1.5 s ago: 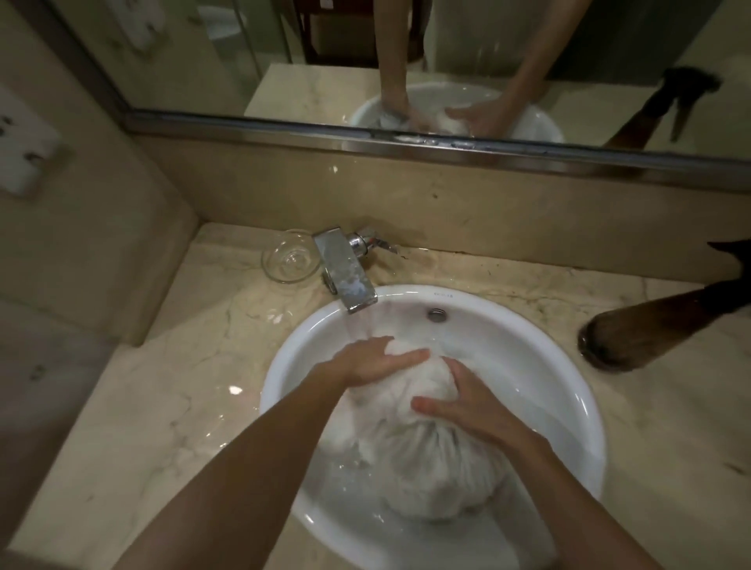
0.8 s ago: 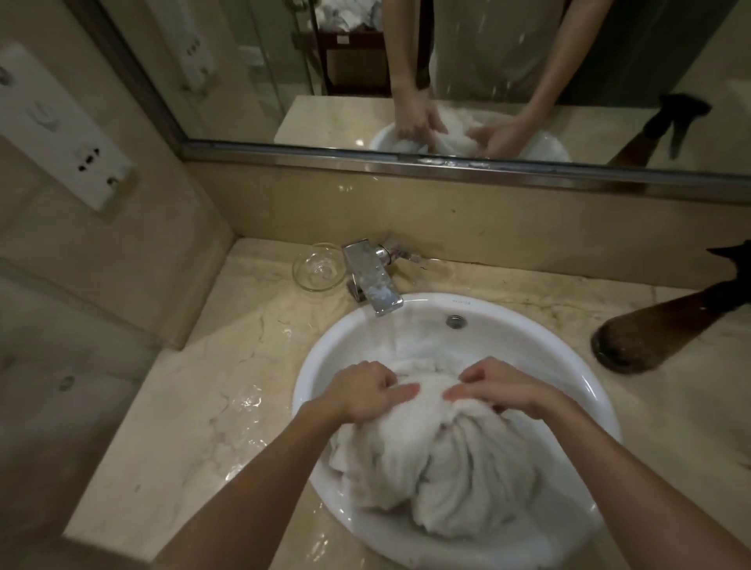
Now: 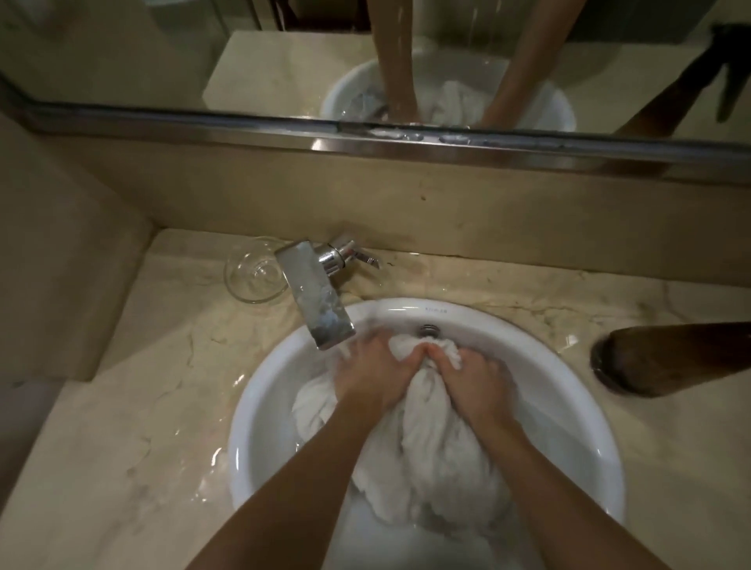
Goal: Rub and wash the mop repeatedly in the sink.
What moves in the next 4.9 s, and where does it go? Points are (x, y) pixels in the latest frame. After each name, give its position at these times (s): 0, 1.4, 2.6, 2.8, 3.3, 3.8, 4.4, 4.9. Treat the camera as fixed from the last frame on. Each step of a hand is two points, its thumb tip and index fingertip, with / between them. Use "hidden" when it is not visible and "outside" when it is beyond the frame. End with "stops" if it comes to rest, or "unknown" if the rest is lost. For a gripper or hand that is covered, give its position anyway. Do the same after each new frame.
white mop cloth: (420, 433) (413, 459) (408, 450) (408, 436) (415, 472) (420, 475) (419, 444) (419, 446)
left hand: (427, 342)/(387, 335) (383, 396)/(365, 367) (404, 372)/(380, 360) (389, 349)/(382, 364) (424, 445)/(384, 357) (423, 406)/(390, 353) (405, 343)/(384, 330) (396, 448)/(345, 387)
right hand: (432, 342)/(451, 367) (443, 365)/(463, 352) (433, 380)/(441, 349) (442, 370)/(451, 351) (461, 383)/(457, 397) (429, 420)/(455, 379) (450, 362)/(452, 351) (402, 557)/(438, 430)

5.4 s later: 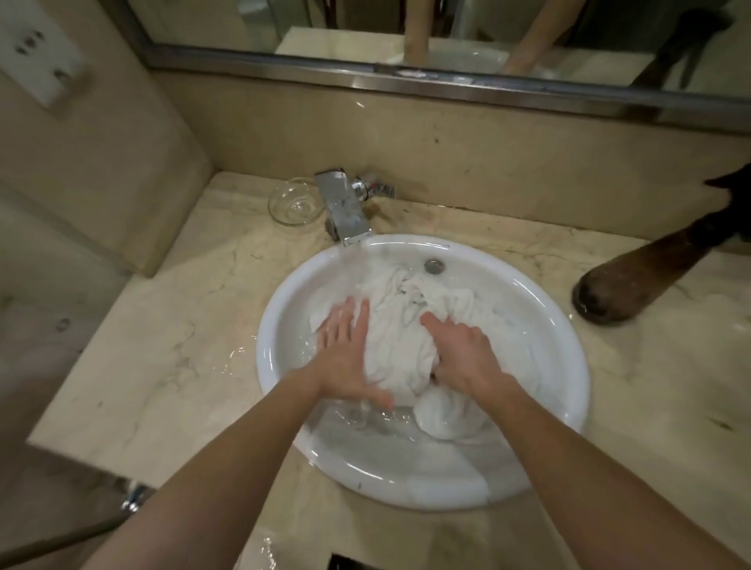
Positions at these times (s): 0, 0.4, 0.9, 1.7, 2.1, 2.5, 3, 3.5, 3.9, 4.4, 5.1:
white mop cloth: (408, 353) (392, 378) (413, 374) (406, 358) (406, 355) (400, 369) (405, 366) (395, 393) (394, 378) (406, 368) (406, 365)
left hand: (399, 397)/(363, 296) (347, 382)/(360, 341) (361, 331)/(335, 337) (389, 276)/(368, 283) (388, 270)/(366, 282) (405, 350)/(363, 280) (408, 332)/(370, 285) (374, 422)/(347, 355) (364, 299)/(352, 299) (401, 301)/(375, 290) (389, 294)/(363, 278)
right hand: (436, 363)/(425, 318) (440, 394)/(417, 368) (470, 339)/(461, 327) (434, 288)/(441, 299) (436, 284)/(440, 297) (414, 331)/(434, 296) (406, 353)/(451, 304) (456, 411)/(466, 409) (440, 322)/(456, 372) (421, 308)/(444, 290) (433, 298)/(443, 291)

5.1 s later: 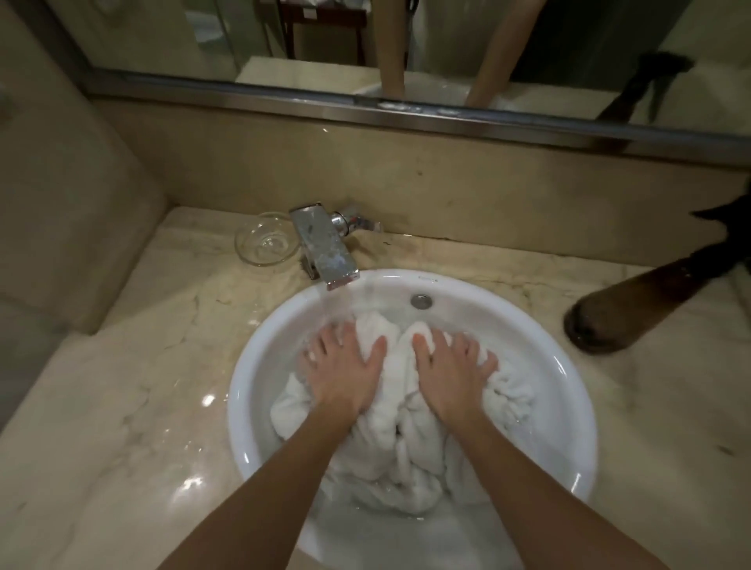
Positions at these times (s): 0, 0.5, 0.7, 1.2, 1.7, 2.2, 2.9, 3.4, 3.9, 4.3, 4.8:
white mop cloth: (401, 414) (403, 410) (396, 387) (401, 415) (405, 424) (402, 411) (394, 413) (394, 420) (402, 419) stops
left hand: (377, 336)/(347, 318) (392, 342)/(355, 317) (382, 346)/(354, 322) (391, 347)/(360, 318) (396, 366)/(351, 332) (393, 355)/(351, 321) (395, 365)/(353, 320) (395, 362)/(356, 316) (410, 386)/(366, 329) (411, 393)/(370, 327) (387, 379)/(374, 340)
right hand: (425, 337)/(432, 327) (408, 348)/(414, 322) (403, 344)/(412, 320) (406, 350)/(417, 327) (411, 374)/(424, 344) (406, 354)/(412, 332) (370, 249)/(375, 215) (365, 270)/(366, 222) (411, 374)/(425, 332) (412, 381)/(425, 343) (416, 368)/(420, 351)

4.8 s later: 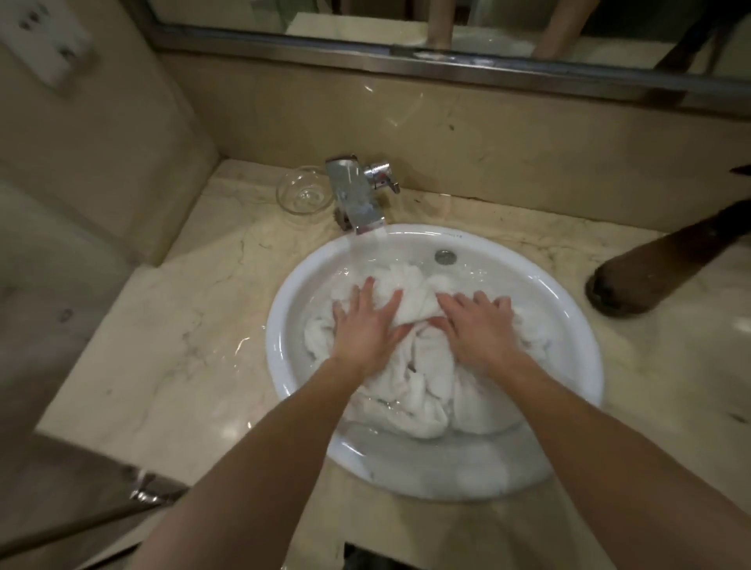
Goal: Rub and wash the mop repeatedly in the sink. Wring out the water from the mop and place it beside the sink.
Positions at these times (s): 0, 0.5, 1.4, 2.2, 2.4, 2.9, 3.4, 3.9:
white mop cloth: (420, 358) (408, 365) (426, 381) (403, 363) (405, 367) (437, 376) (423, 380) (378, 374)
left hand: (406, 324)/(396, 289) (404, 390)/(391, 373) (408, 377)/(398, 347) (378, 382)/(375, 373) (398, 374)/(420, 332) (419, 415)/(438, 375) (388, 376)/(389, 316) (332, 359)/(312, 318)
right hand: (433, 316)/(439, 303) (439, 361)/(437, 351) (496, 348)/(493, 354) (421, 377)/(408, 339) (396, 379)/(401, 275) (516, 328)/(535, 314) (470, 351)/(496, 327) (400, 382)/(421, 366)

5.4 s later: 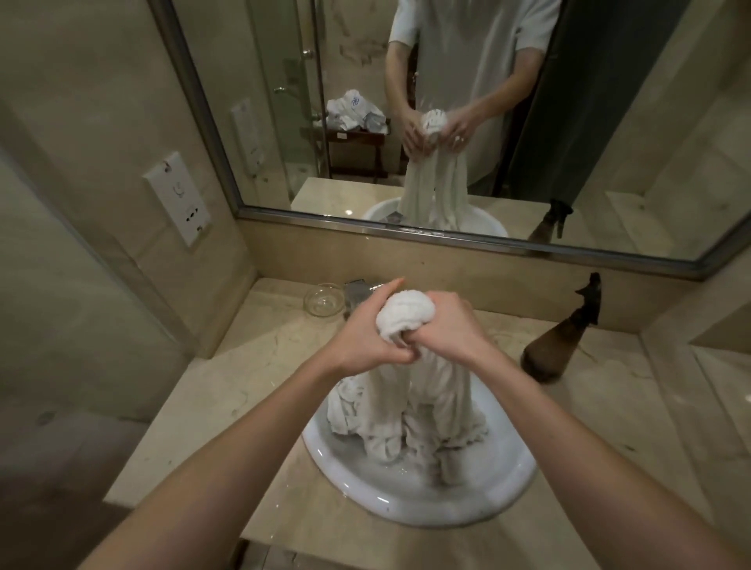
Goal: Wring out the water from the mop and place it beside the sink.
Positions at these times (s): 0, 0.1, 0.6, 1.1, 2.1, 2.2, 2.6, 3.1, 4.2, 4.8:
white mop cloth: (407, 382) (403, 381) (423, 371) (471, 341) (387, 356) (392, 342) (407, 314) (422, 373) (419, 395) (391, 394)
left hand: (414, 356)/(407, 291) (401, 354)/(406, 315) (433, 320)/(435, 306) (496, 264)/(504, 256) (310, 345)/(300, 295) (320, 342)/(319, 301) (335, 334)/(344, 284) (405, 388)/(407, 381) (403, 422)/(406, 408) (376, 377)/(385, 361)
right hand: (403, 336)/(409, 324) (395, 343)/(404, 326) (420, 425)/(427, 345) (411, 412)/(445, 353) (431, 340)/(431, 317) (435, 314)/(438, 290) (450, 269)/(458, 252) (464, 332)/(470, 326) (452, 341)/(442, 342) (399, 425)/(395, 364)

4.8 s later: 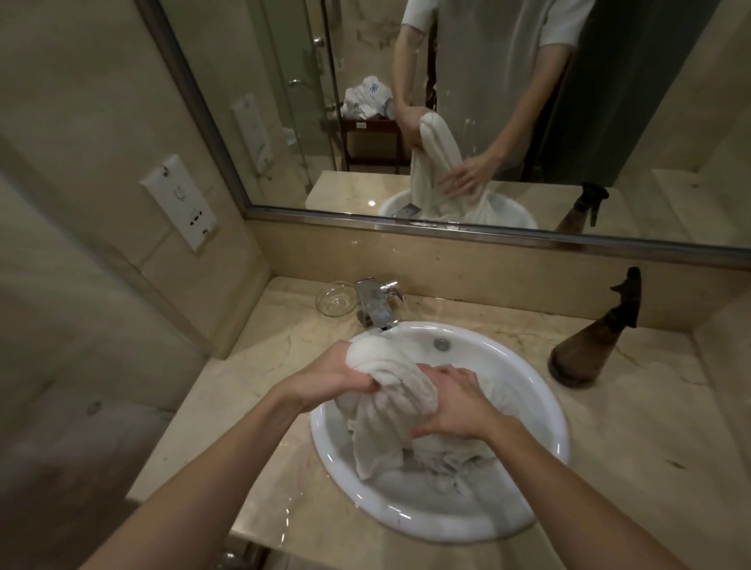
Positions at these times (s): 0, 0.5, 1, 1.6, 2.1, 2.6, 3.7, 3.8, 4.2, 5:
white mop cloth: (397, 405) (416, 393) (386, 345) (391, 320) (419, 342) (408, 325) (434, 374) (436, 378) (418, 398) (419, 391)
left hand: (376, 391)/(388, 371) (401, 402)/(410, 383) (368, 298)/(361, 265) (349, 242)/(350, 236) (330, 217)/(317, 207) (417, 231)/(423, 209) unknown
right hand: (407, 438)/(405, 369) (443, 323)/(463, 326) (393, 277)/(428, 283) (430, 318)/(442, 300) (426, 326)/(439, 308) (363, 364)/(384, 327) (477, 327)/(490, 318) (477, 330)/(492, 320) (465, 351)/(452, 318) (442, 383)/(445, 352)

